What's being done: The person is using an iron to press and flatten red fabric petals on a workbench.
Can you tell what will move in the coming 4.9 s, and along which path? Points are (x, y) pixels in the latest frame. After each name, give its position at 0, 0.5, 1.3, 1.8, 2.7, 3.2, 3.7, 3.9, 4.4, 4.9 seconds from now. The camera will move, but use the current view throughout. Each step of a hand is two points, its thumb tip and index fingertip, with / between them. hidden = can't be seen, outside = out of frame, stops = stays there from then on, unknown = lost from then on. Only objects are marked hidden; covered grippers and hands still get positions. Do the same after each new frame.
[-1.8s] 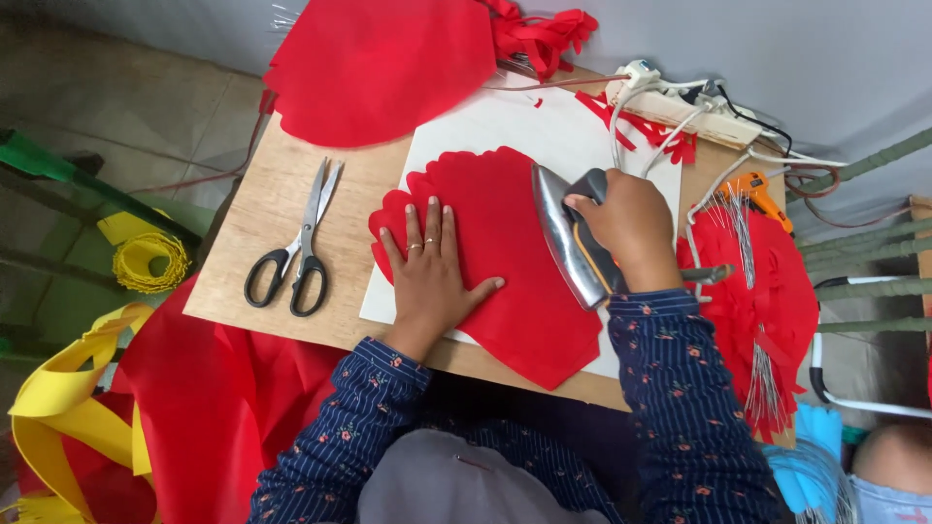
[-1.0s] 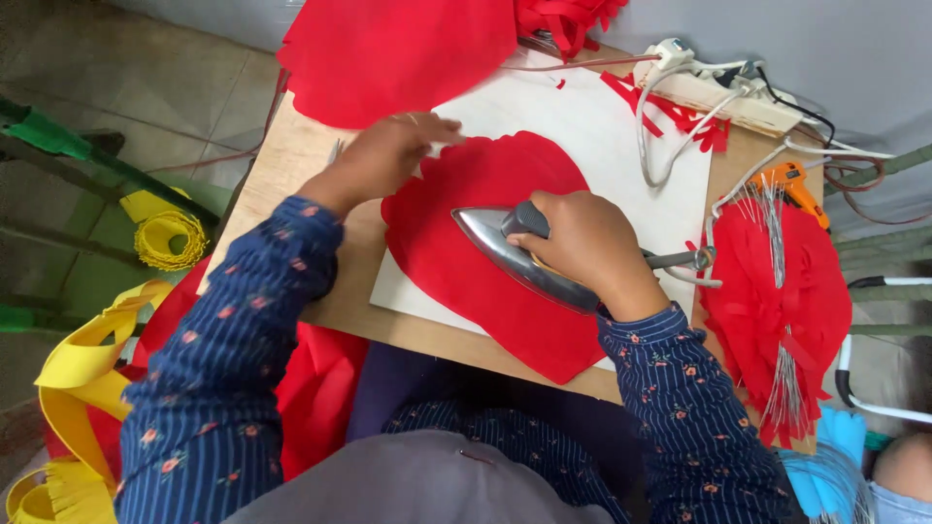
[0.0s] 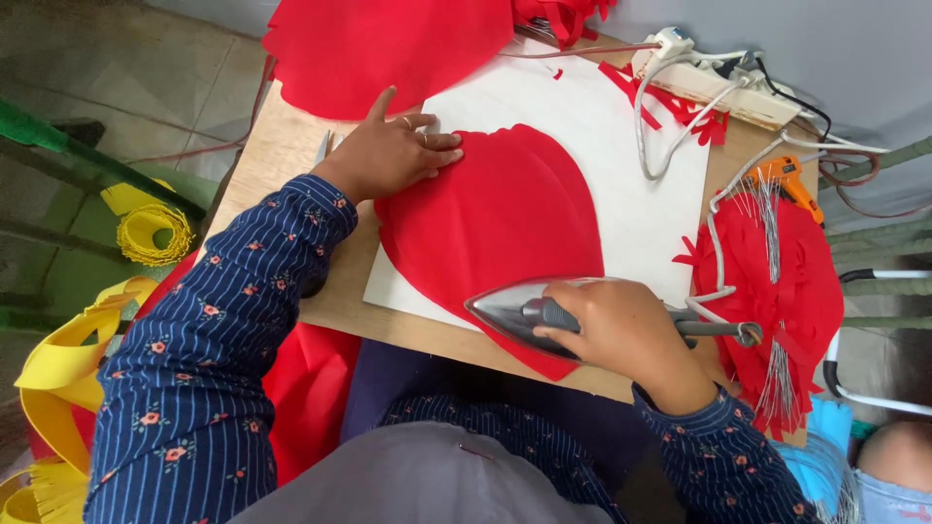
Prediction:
electric iron with grey handle: (546, 316) (567, 308) (483, 248) (482, 271) (629, 339) (785, 301) (773, 310) (765, 309) (760, 310) (755, 309)
left hand: (436, 167)/(462, 152) (407, 121)/(442, 109) (448, 154)/(463, 135) (450, 153)/(462, 132) (448, 134)/(462, 114) (511, 334)/(532, 325) (517, 347)/(513, 345) (499, 326)/(510, 324) (502, 331)/(518, 309) (496, 318)/(503, 302)
right hand: (541, 333)/(550, 303) (571, 315)/(576, 277) (468, 243)/(492, 214) (470, 277)/(489, 246) (636, 348)/(649, 310) (842, 318)/(825, 340) (825, 326)/(807, 339) (818, 325)/(809, 331) (807, 324)/(804, 331) (802, 324)/(796, 330)

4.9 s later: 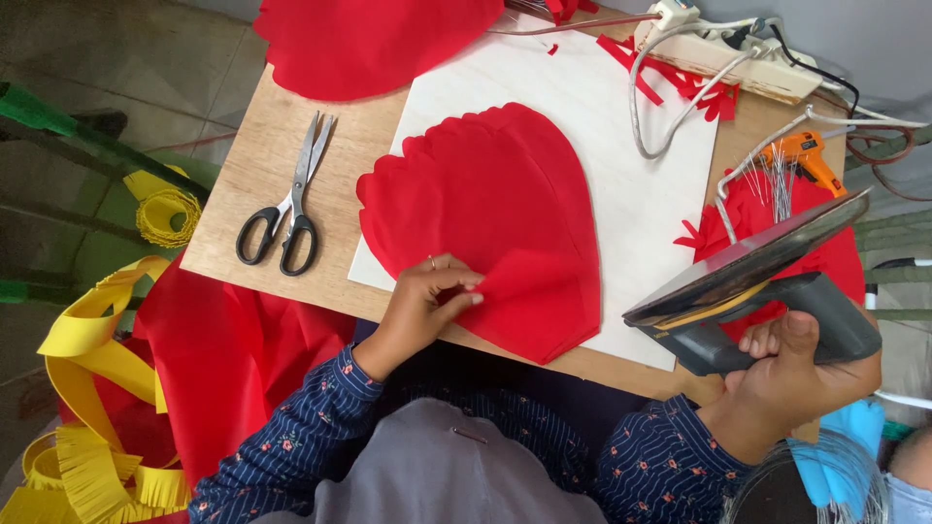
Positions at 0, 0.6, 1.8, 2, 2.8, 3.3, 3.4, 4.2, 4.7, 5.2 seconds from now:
electric iron with grey handle: (753, 291) (741, 285) (735, 275) (730, 273) (717, 281) (509, 210) (497, 220) (581, 192) (623, 181) (640, 185)
red fabric petal: (478, 227) (464, 241) outside outside outside (362, 1) stops
left hand: (482, 297)/(488, 281) (496, 339)/(511, 324) unknown
right hand: (801, 306)/(797, 314) (790, 303)/(784, 309) (778, 280)/(783, 293) (773, 279)/(777, 286) (756, 286)/(776, 273) (507, 187)/(539, 162) (489, 194)/(516, 171) (578, 155)/(611, 148) (627, 136)/(657, 140) (649, 140)/(679, 148)

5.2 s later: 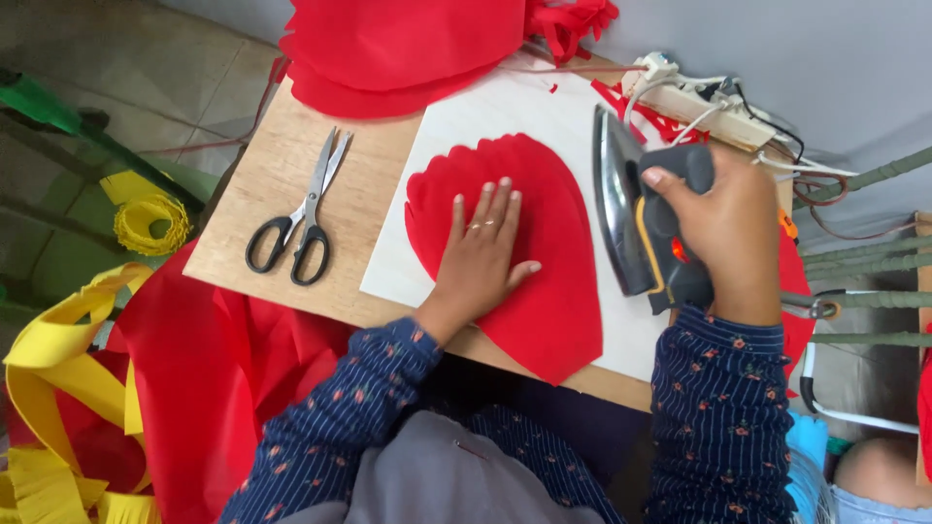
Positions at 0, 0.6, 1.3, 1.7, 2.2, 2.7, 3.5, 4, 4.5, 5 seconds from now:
electric iron with grey handle: (641, 211) (519, 218) (557, 203) (522, 220) (582, 206) (539, 258) (621, 278) (550, 271) (597, 291) (572, 234)
left hand: (537, 262)/(513, 196) (492, 252)/(452, 196) (493, 251)/(451, 194) (480, 249)/(452, 195) (480, 247)/(451, 194) (475, 230)/(462, 189) (469, 227)/(451, 185) (464, 225)/(464, 185) (464, 225)/(465, 186) (476, 238)/(467, 189)
right hand: (650, 172)/(673, 181) (513, 189)/(539, 174) (552, 173)/(580, 164) (517, 192)/(546, 177) (580, 172)/(611, 168) (539, 229)/(565, 220) (618, 248)/(653, 253) (550, 245)/(578, 240) (596, 264)/(631, 263) (572, 201)/(603, 196)

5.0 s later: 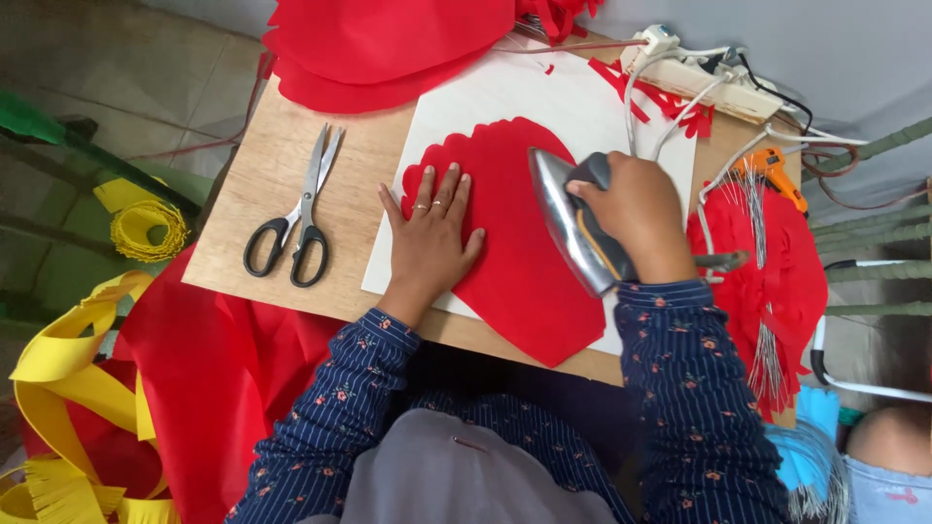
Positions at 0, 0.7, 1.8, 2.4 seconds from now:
electric iron with grey handle: (577, 218) (734, 250) (645, 263) (524, 222)
red fabric petal: (507, 239) (507, 239) (515, 200) (515, 203)
left hand: (479, 227)/(466, 177) (483, 181)/(508, 138) (471, 156)/(460, 127) (489, 148)/(517, 119)
right hand: (576, 185)/(609, 177) (768, 250)/(799, 239) (658, 264)/(675, 233) (517, 225)/(539, 201)

